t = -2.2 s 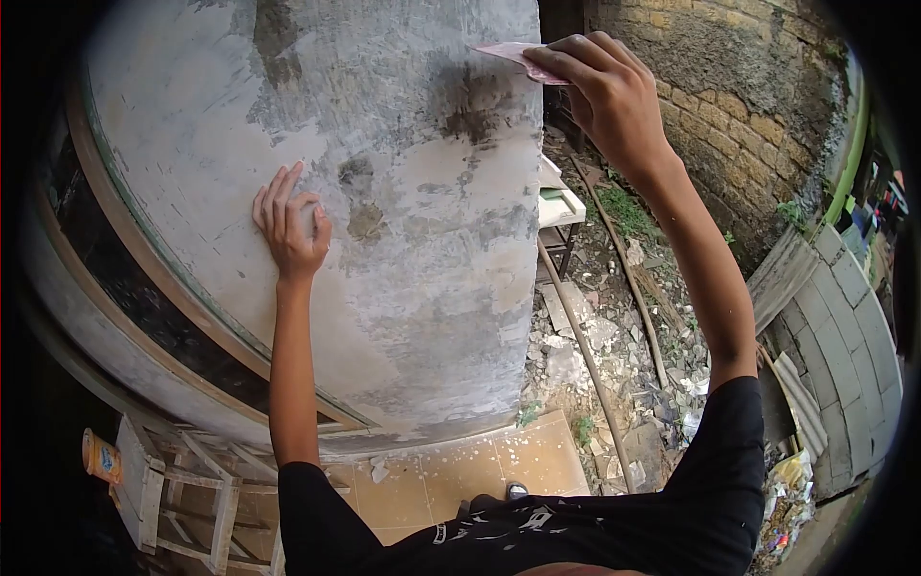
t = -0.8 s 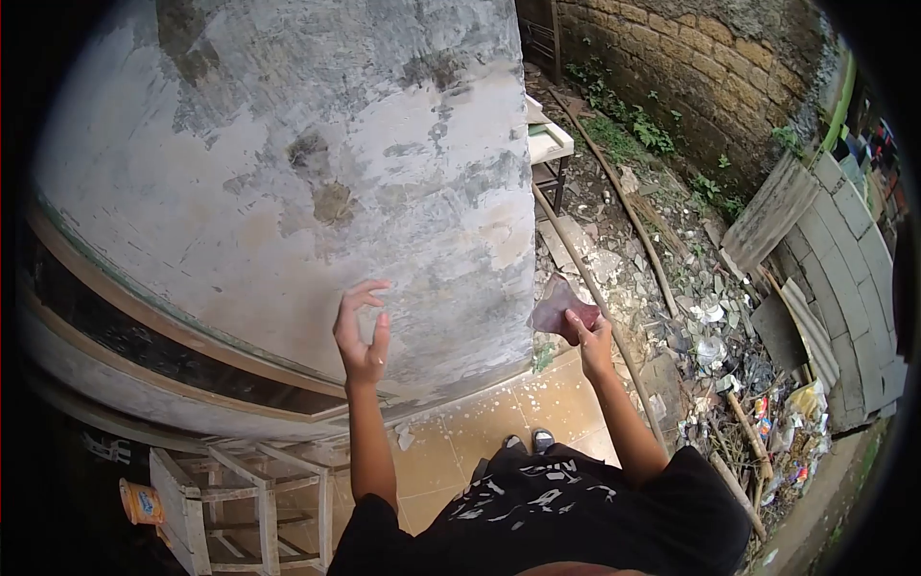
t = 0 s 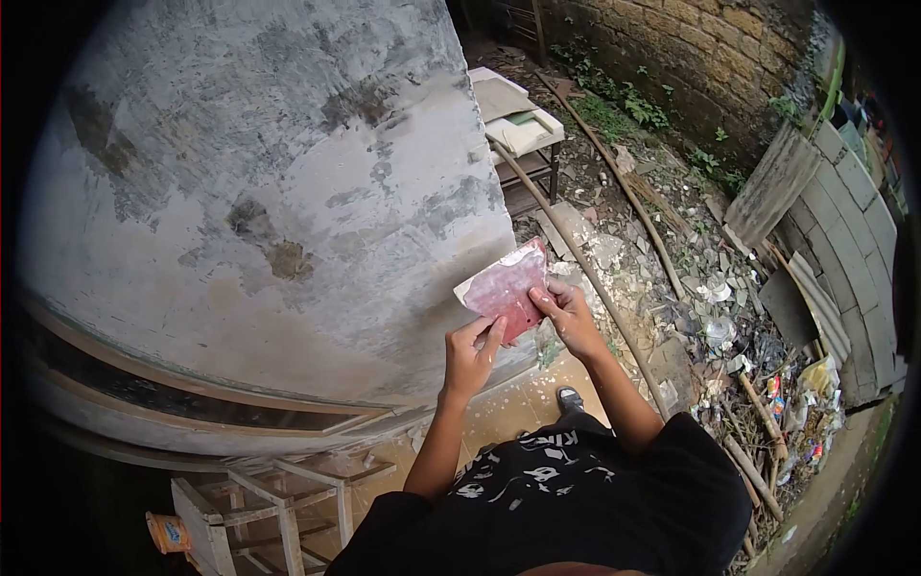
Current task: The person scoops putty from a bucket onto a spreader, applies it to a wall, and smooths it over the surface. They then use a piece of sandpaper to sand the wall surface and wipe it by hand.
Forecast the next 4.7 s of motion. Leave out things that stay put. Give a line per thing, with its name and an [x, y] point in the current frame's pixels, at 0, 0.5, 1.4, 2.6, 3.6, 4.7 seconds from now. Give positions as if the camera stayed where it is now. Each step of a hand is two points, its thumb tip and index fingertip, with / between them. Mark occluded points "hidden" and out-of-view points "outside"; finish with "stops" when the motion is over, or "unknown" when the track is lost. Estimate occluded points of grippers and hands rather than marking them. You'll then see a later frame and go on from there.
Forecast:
red plastic putty spreader: [507, 289] [494, 240] [476, 195] [498, 144] [489, 110] [441, 112]
left hand: [504, 320]/[504, 333] [502, 268]/[510, 286] [488, 228]/[498, 250] [555, 174]/[556, 201] [516, 132]/[524, 170] [441, 179]/[461, 215]
right hand: [532, 291]/[521, 292] [518, 233]/[508, 246] [508, 183]/[499, 205] [522, 151]/[508, 169] [520, 102]/[499, 128] [474, 146]/[457, 149]

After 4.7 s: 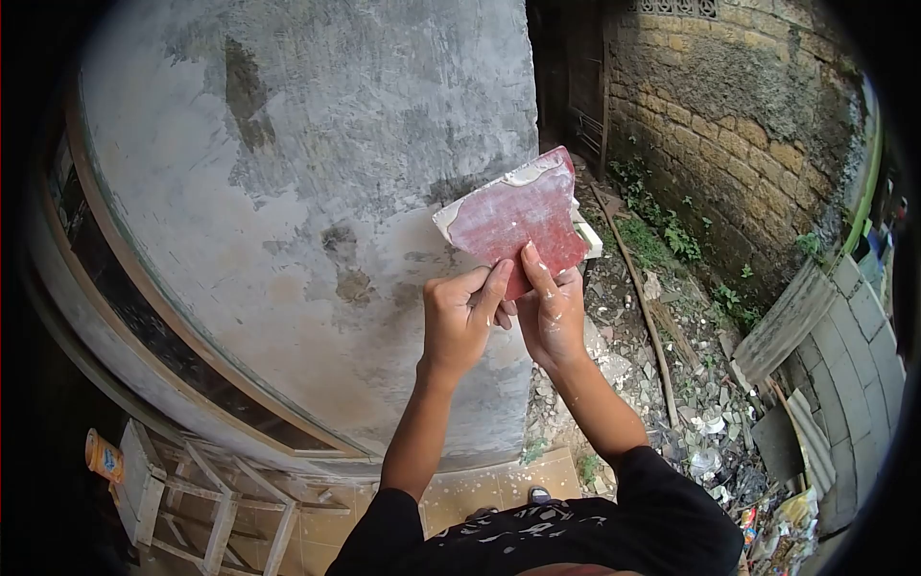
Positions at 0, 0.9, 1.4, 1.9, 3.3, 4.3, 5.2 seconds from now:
red plastic putty spreader: [515, 220] [534, 143] [544, 93] [534, 81] [544, 159] hidden [532, 59]
left hand: [502, 267]/[507, 297] [326, 298]/[337, 314] [332, 305]/[330, 322] [341, 295]/[349, 312] [356, 282]/[355, 305] [361, 291]/[351, 314] [364, 293]/[350, 317]
right hand: [530, 251]/[518, 249] [565, 177]/[533, 131] [589, 135]/[548, 110] [578, 113]/[540, 86] [577, 173]/[549, 147] outside [572, 93]/[535, 64]

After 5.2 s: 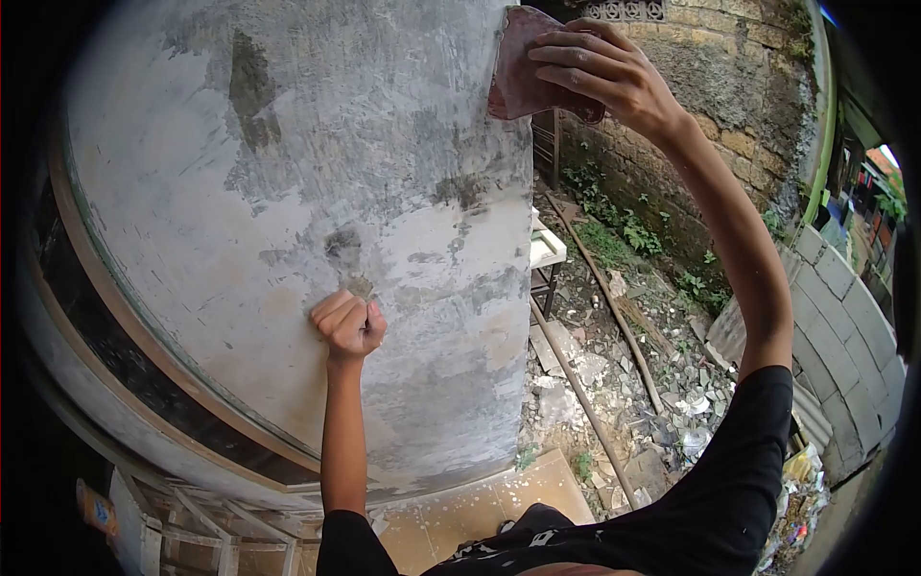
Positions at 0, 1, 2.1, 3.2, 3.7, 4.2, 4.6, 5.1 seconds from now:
red plastic putty spreader: [532, 66] [577, 35] hidden [552, 133] [542, 125] [517, 103] [519, 141] [525, 344]
left hand: [370, 298]/[356, 325] [371, 297]/[356, 326] [374, 296]/[359, 323] [374, 300]/[359, 327] [371, 301]/[356, 330] [373, 299]/[358, 328] [375, 296]/[362, 324] [365, 355]/[367, 376]
right hand: [565, 97]/[538, 70] [612, 65]/[590, 31] [542, 2]/outside [586, 170]/[555, 151] [576, 161]/[546, 140] [546, 131]/[516, 102] [549, 132]/[539, 124] [548, 347]/[529, 328]

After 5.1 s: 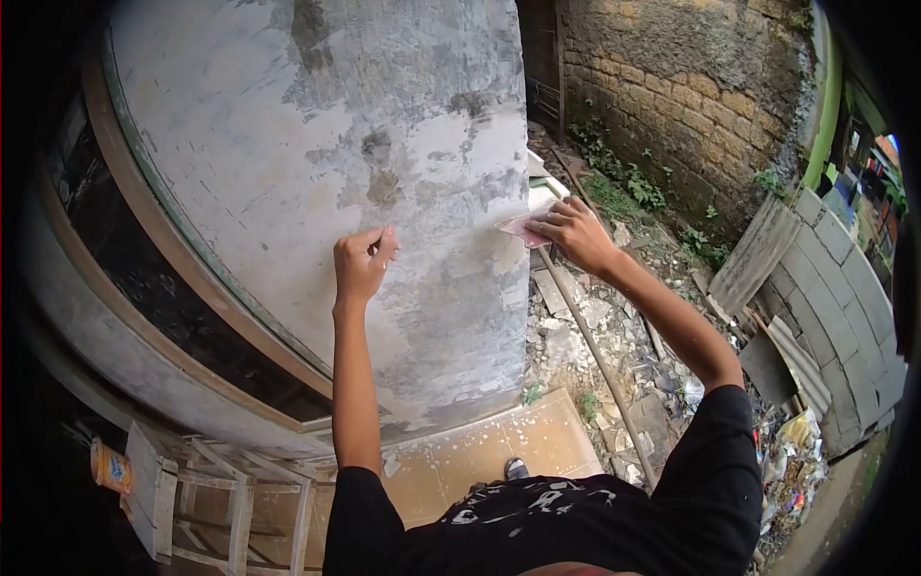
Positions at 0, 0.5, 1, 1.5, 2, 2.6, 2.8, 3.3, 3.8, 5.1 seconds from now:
red plastic putty spreader: [525, 230] [583, 428] outside outside outside [165, 522] [156, 512] [134, 507] [94, 479] [93, 478]
left hand: [391, 232]/[391, 254] [519, 487]/[533, 477] outside outside outside outside/[184, 574] [137, 565]/[138, 561] [102, 484]/[94, 470] [107, 483]/[93, 444] [112, 499]/[88, 469]
right hand: [545, 234]/[528, 216] [601, 447]/[588, 444] outside outside outside [171, 531]/[171, 530] [162, 523]/[161, 519] [137, 519]/[139, 517] [96, 490]/[97, 483] [95, 482]/[95, 480]

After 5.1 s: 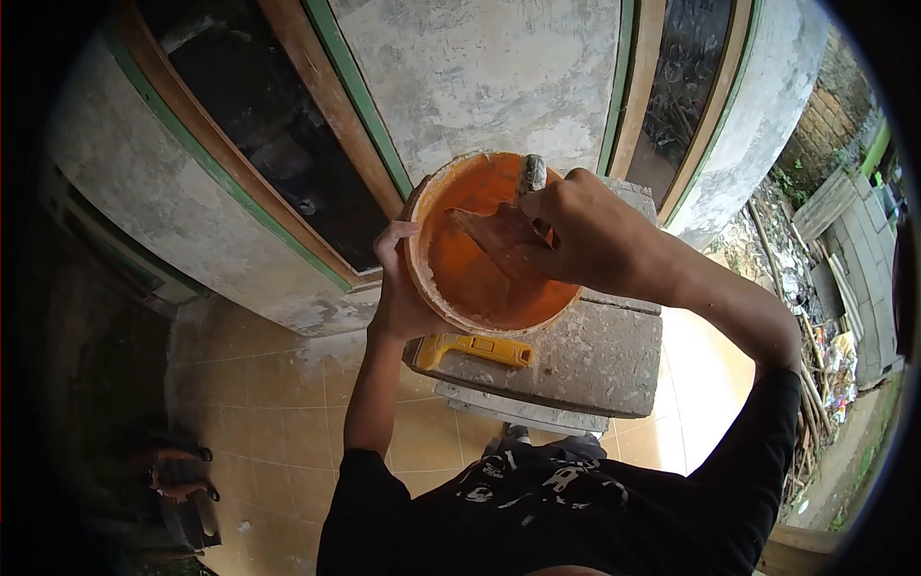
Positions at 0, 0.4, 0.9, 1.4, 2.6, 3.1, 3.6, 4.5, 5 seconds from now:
red plastic putty spreader: [499, 238] [471, 267] [467, 288] [480, 292] [580, 216] [656, 223] [684, 302] [744, 421] [759, 426]
orange putty bucket: [492, 245] [494, 258] [494, 274] [487, 269] [482, 228] [490, 218] stops
left hand: [489, 325]/[417, 227] [492, 325]/[415, 257] [491, 339]/[411, 289] [484, 328]/[403, 278] [495, 315]/[413, 213] [494, 272]/[427, 176] [470, 290]/[412, 207] [717, 459]/[718, 433] [750, 444]/[744, 447]
right hand: [521, 246]/[531, 235] [492, 282]/[501, 273] [490, 301]/[503, 290] [519, 305]/[510, 272] [618, 231]/[614, 217] [681, 244]/[668, 244] [695, 325]/[685, 317] [741, 438]/[737, 437] [758, 449]/[751, 450]

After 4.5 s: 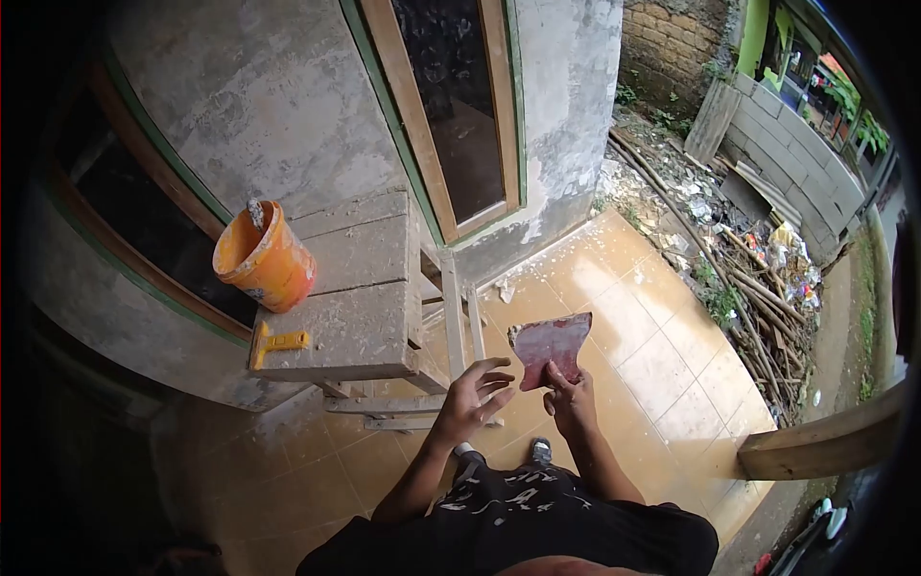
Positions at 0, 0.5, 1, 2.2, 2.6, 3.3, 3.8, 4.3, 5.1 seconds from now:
red plastic putty spreader: [550, 346] [592, 346] [585, 287] [628, 144] [633, 127] [595, 104] [607, 88] [631, 67] [614, 52]
left hand: [509, 391]/[507, 366] [587, 368]/[586, 374] [588, 305]/[589, 308] [629, 153]/[624, 145] [645, 146]/[631, 135] [602, 113]/[603, 118] [609, 111]/[600, 106] [601, 89]/[595, 83] [589, 44]/[591, 37]
right hand: [551, 364]/[553, 365] [604, 371]/[599, 375] [597, 305]/[595, 312] [638, 156]/[630, 157] [642, 133]/[633, 133] [603, 104]/[599, 105] [613, 90]/[610, 91] [636, 68]/[632, 68] [619, 52]/[617, 54]

